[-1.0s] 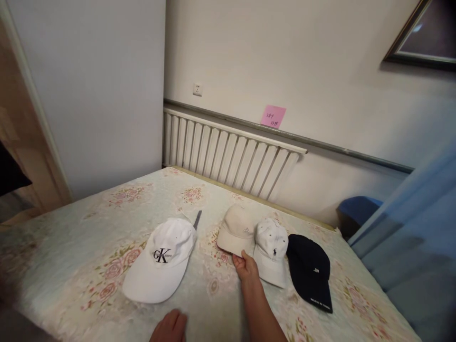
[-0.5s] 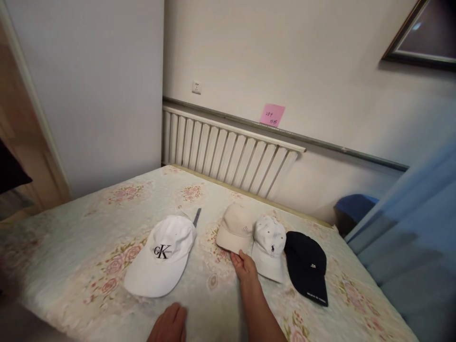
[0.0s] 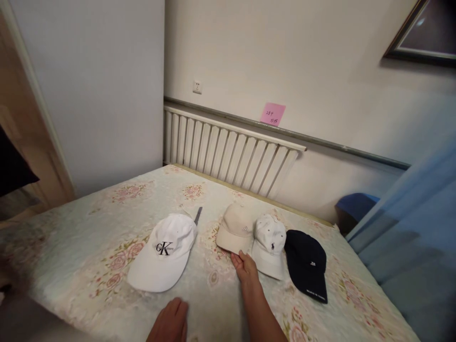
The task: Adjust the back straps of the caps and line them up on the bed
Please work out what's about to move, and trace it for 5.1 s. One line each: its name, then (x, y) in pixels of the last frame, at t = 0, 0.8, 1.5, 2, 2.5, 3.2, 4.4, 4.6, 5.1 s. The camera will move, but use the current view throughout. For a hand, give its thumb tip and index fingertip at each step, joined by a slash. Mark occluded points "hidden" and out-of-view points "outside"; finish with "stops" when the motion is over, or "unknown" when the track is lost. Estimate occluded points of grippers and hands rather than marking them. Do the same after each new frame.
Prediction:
left hand: (179, 317)/(188, 308) (179, 319)/(188, 310) (178, 321)/(186, 319) (179, 321)/(186, 317) (180, 319)/(185, 316) (177, 310)/(179, 315) (148, 285)/(148, 289) (144, 282)/(149, 284) (147, 274)/(147, 277)
right hand: (238, 250)/(245, 252) (238, 252)/(243, 253) (240, 259)/(246, 257) (243, 279)/(248, 272) (250, 307)/(250, 296) outside outside stops

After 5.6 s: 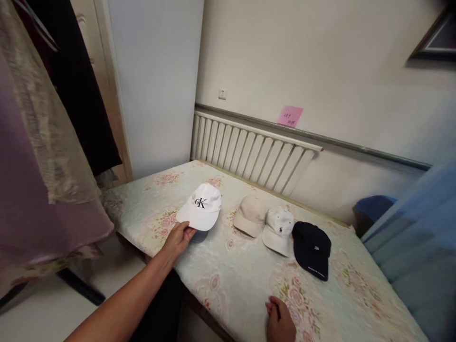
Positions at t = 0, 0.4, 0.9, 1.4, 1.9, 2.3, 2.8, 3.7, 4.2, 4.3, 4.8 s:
white CK baseball cap: (200, 207) (216, 218) (237, 254) (255, 267) (260, 280) (257, 284) (257, 281) (259, 282) (264, 284) (267, 286) (270, 288)
left hand: (191, 223)/(188, 216) (204, 234)/(201, 226) (238, 271)/(238, 262) (250, 323)/(258, 314) (250, 309)/(254, 295) (253, 309)/(258, 297) (252, 308)/(257, 297) (237, 293)/(245, 288) (238, 293)/(243, 286) (241, 295)/(247, 288) (243, 301)/(250, 294)
right hand: (272, 304)/(270, 299) (272, 300)/(271, 295) (248, 291)/(248, 273) (279, 296)/(264, 308) (285, 310)/(271, 326) (280, 313)/(273, 333) (267, 304)/(266, 312) (266, 307)/(261, 317) (270, 306)/(265, 318) (274, 307)/(269, 320) (278, 312)/(275, 325)

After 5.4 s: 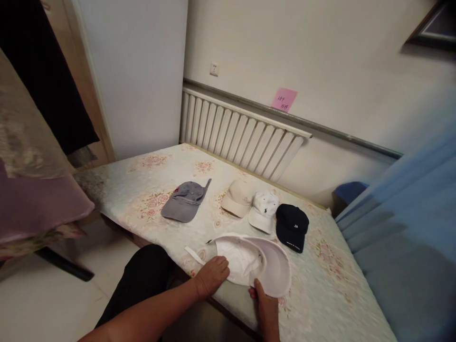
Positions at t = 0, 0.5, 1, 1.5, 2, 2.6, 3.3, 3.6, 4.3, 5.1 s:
white CK baseball cap: (250, 261) (250, 262) (249, 263) (248, 264) (248, 265) (255, 269) stops
left hand: (227, 273)/(226, 274) (227, 275)/(224, 276) (222, 279)/(228, 273) (222, 289)/(230, 272) (221, 290)/(230, 272) (213, 291)/(223, 273) (209, 285)/(221, 272) (208, 284)/(220, 273) (210, 283)/(221, 272) (220, 286)/(229, 276)

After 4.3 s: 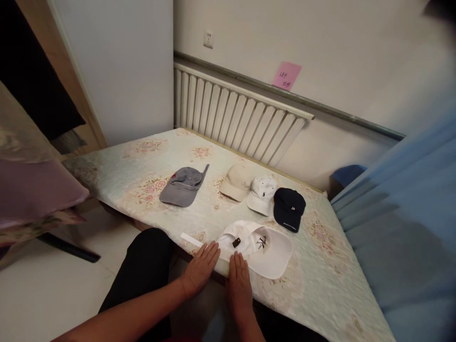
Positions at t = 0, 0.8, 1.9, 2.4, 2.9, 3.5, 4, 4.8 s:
white CK baseball cap: (254, 247) (253, 247) (254, 247) (255, 247) (259, 246) (234, 235) (226, 235) (235, 234)
left hand: (211, 261)/(221, 251) (220, 263)/(228, 254) (217, 262)/(225, 252) (218, 250)/(224, 241) (250, 234)/(253, 219) (199, 218)/(205, 215) (192, 222)/(195, 222) (206, 219)/(208, 218)
right hand: (233, 275)/(231, 257) (229, 270)/(228, 253) (227, 271)/(227, 253) (222, 267)/(223, 250) unknown

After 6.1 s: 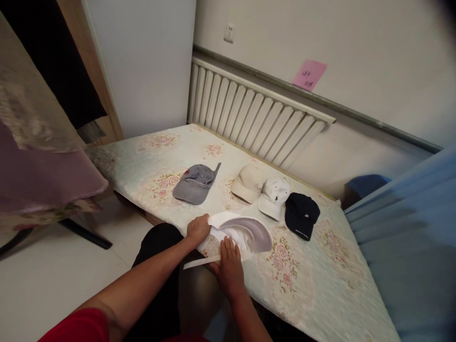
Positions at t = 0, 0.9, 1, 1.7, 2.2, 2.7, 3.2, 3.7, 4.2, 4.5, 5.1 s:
left hand: (211, 220)/(209, 223) (204, 226)/(203, 225) (201, 224)/(200, 225) (194, 230)/(194, 229) stops
right hand: (214, 262)/(221, 241) (205, 257)/(213, 235) (206, 257)/(212, 235) (206, 257)/(212, 237) (193, 257)/(198, 232) (202, 256)/(205, 235) (222, 266)/(226, 247) (227, 274)/(228, 252) (227, 273)/(228, 253) (227, 273)/(228, 252) (212, 259)/(215, 239)

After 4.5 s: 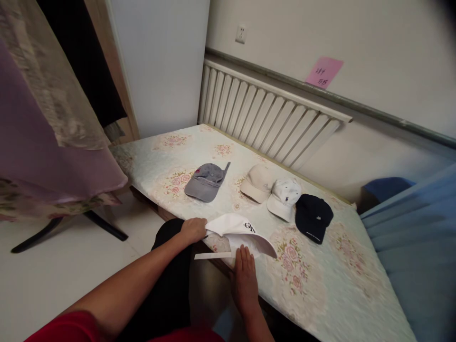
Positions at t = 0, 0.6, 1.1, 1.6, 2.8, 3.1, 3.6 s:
white CK baseball cap: (240, 234) (240, 233) (241, 234) (241, 234) (240, 234) (240, 237) (245, 253)
left hand: (204, 227)/(205, 228) (204, 225)/(204, 227) (204, 226)/(204, 227) (204, 226)/(204, 227) (206, 230)/(207, 230) (208, 230)/(208, 232) (215, 230)/(215, 232)
right hand: (236, 270)/(237, 249) (221, 255)/(224, 236) (214, 252)/(217, 232) (208, 255)/(211, 231) (233, 267)/(234, 248) (232, 267)/(234, 247) (230, 269)/(230, 259)

